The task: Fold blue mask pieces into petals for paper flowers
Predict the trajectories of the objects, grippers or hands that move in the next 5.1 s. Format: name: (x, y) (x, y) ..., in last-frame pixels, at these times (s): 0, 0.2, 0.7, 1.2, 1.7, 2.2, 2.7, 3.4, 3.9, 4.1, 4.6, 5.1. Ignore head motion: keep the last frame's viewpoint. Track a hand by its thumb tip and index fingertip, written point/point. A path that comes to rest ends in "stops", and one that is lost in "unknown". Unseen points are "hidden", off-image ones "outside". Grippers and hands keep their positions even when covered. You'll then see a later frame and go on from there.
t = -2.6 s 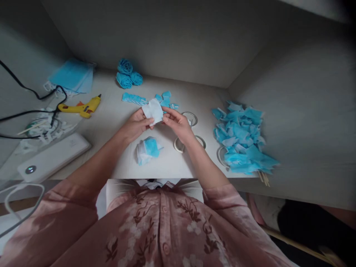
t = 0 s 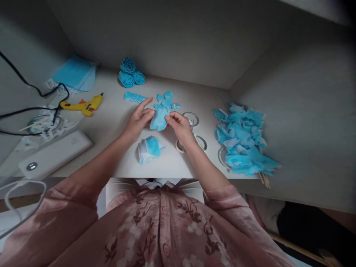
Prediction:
blue and white mask piece: (159, 119) (158, 122) (157, 122) (160, 122) (158, 121) (160, 118) (165, 116) (160, 111) (157, 113) stops
left hand: (155, 111)/(154, 98) (157, 115)/(153, 98) (159, 118)/(154, 98) (158, 116)/(153, 98) (156, 115)/(151, 97) (153, 111)/(147, 98) (165, 126)/(166, 109) (152, 111)/(156, 100) (155, 119)/(156, 102) (156, 116)/(157, 105) (159, 118)/(157, 106) (158, 115)/(157, 105)
right hand: (164, 115)/(165, 119) (162, 117)/(164, 121) (165, 115)/(164, 119) (169, 113)/(168, 122) (168, 112)/(163, 117) (166, 115)/(167, 120) (170, 111)/(169, 116) (178, 112)/(175, 101) (167, 120)/(165, 112) (169, 120)/(163, 115) (164, 121)/(164, 122) (164, 119)/(166, 116)

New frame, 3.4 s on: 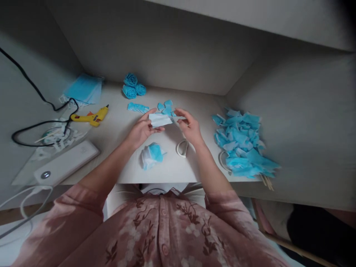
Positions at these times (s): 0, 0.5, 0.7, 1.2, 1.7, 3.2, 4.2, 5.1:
blue and white mask piece: (161, 119) (159, 121) (160, 124) (157, 124) (158, 123) (164, 119) (166, 133) (158, 121)
left hand: (153, 120)/(157, 109) (157, 126)/(157, 111) (158, 124)/(158, 113) (160, 126)/(158, 114) (159, 123)/(158, 114) (163, 125)/(162, 127) (165, 134)/(160, 139) (158, 123)/(153, 128)
right hand: (177, 119)/(174, 110) (168, 127)/(165, 120) (169, 127)/(164, 123) (165, 128)/(165, 129) (165, 126)/(166, 123) (164, 125)/(167, 112) (162, 129)/(160, 117) (168, 126)/(164, 114)

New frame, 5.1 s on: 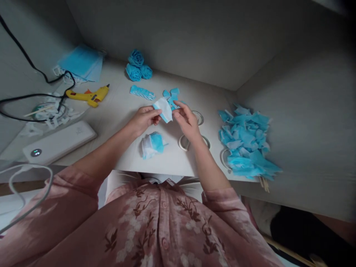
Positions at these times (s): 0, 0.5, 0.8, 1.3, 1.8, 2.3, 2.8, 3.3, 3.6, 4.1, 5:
blue and white mask piece: (164, 109) (164, 109) (163, 108) (164, 110) (163, 108) (163, 108) (164, 108) (165, 107) (167, 110) (166, 108) (170, 113)
left hand: (164, 111)/(157, 115) (163, 112)/(157, 116) (162, 110)/(156, 115) (164, 113)/(157, 120) (163, 113)/(158, 119) (163, 113)/(157, 118) (162, 113)/(158, 118) (163, 113)/(161, 117) (164, 113)/(162, 118) (166, 115)/(162, 117) (167, 115)/(165, 118)
right hand: (174, 115)/(171, 102) (178, 111)/(176, 101) (167, 122)/(165, 105) (167, 121)/(164, 123) (166, 119)/(165, 119) (164, 122)/(164, 126) (166, 118)/(165, 120) (168, 115)/(169, 115) (169, 114)/(170, 105) stops

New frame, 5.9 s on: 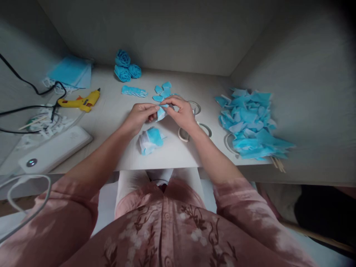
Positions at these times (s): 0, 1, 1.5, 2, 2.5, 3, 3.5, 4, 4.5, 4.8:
blue and white mask piece: (161, 112) (159, 106) (160, 107) (162, 109) (167, 103) (164, 104) (161, 110) stops
left hand: (161, 108)/(156, 116) (157, 105)/(155, 109) (156, 103)/(153, 107) (157, 107)/(157, 110) (161, 104)/(158, 110) (160, 99)/(157, 108) (160, 107)/(157, 111) (160, 105)/(157, 109) (159, 100)/(157, 106) (159, 109)/(155, 113)
right hand: (164, 107)/(160, 107) (166, 98)/(160, 98) (167, 96)/(162, 104) (158, 109)/(164, 112) (164, 101)/(169, 107) (162, 104)/(166, 109) (157, 109)/(161, 113) (156, 108)/(164, 112) (159, 111)/(165, 114) (159, 109)/(165, 114)

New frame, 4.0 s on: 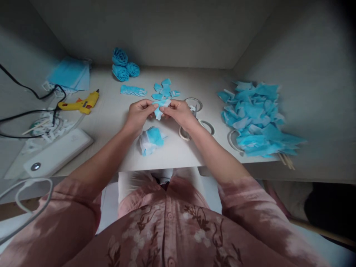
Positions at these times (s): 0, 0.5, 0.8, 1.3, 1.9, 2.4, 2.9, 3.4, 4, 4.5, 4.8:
blue and white mask piece: (160, 108) (160, 108) (160, 109) (153, 98) (155, 99) (156, 97) (158, 98) (156, 98) (162, 108) stops
left hand: (159, 104)/(156, 108) (158, 98)/(156, 105) (158, 108)/(154, 112) (153, 99)/(149, 105) (157, 101)/(152, 106) (158, 102)/(153, 107) (159, 104)/(155, 107) (158, 106)/(155, 108) (163, 114)/(158, 118) (164, 112)/(158, 115) (163, 110)/(158, 113)
right hand: (155, 107)/(164, 111) (158, 110)/(165, 113) (159, 108)/(165, 113) (164, 106)/(156, 89) (158, 108)/(157, 108) (158, 105)/(161, 106) (159, 105)/(157, 100) (158, 105)/(157, 103) (159, 108)/(156, 102) (162, 110)/(160, 110) (162, 108)/(160, 109)

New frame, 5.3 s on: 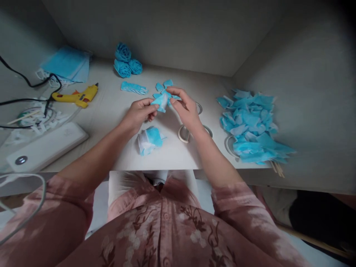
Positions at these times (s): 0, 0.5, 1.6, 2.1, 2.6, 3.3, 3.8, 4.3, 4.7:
blue and white mask piece: (161, 102) (158, 98) (161, 101) (161, 100) (162, 100) (162, 107) (161, 109) (161, 107) (160, 106)
right hand: (170, 99)/(164, 95) (161, 107)/(162, 108) (162, 103)/(166, 96) (161, 102)/(165, 89) (161, 103)/(163, 89) (163, 102)/(162, 99) (164, 105)/(160, 107) (167, 106)/(158, 106) (169, 100)/(162, 92)

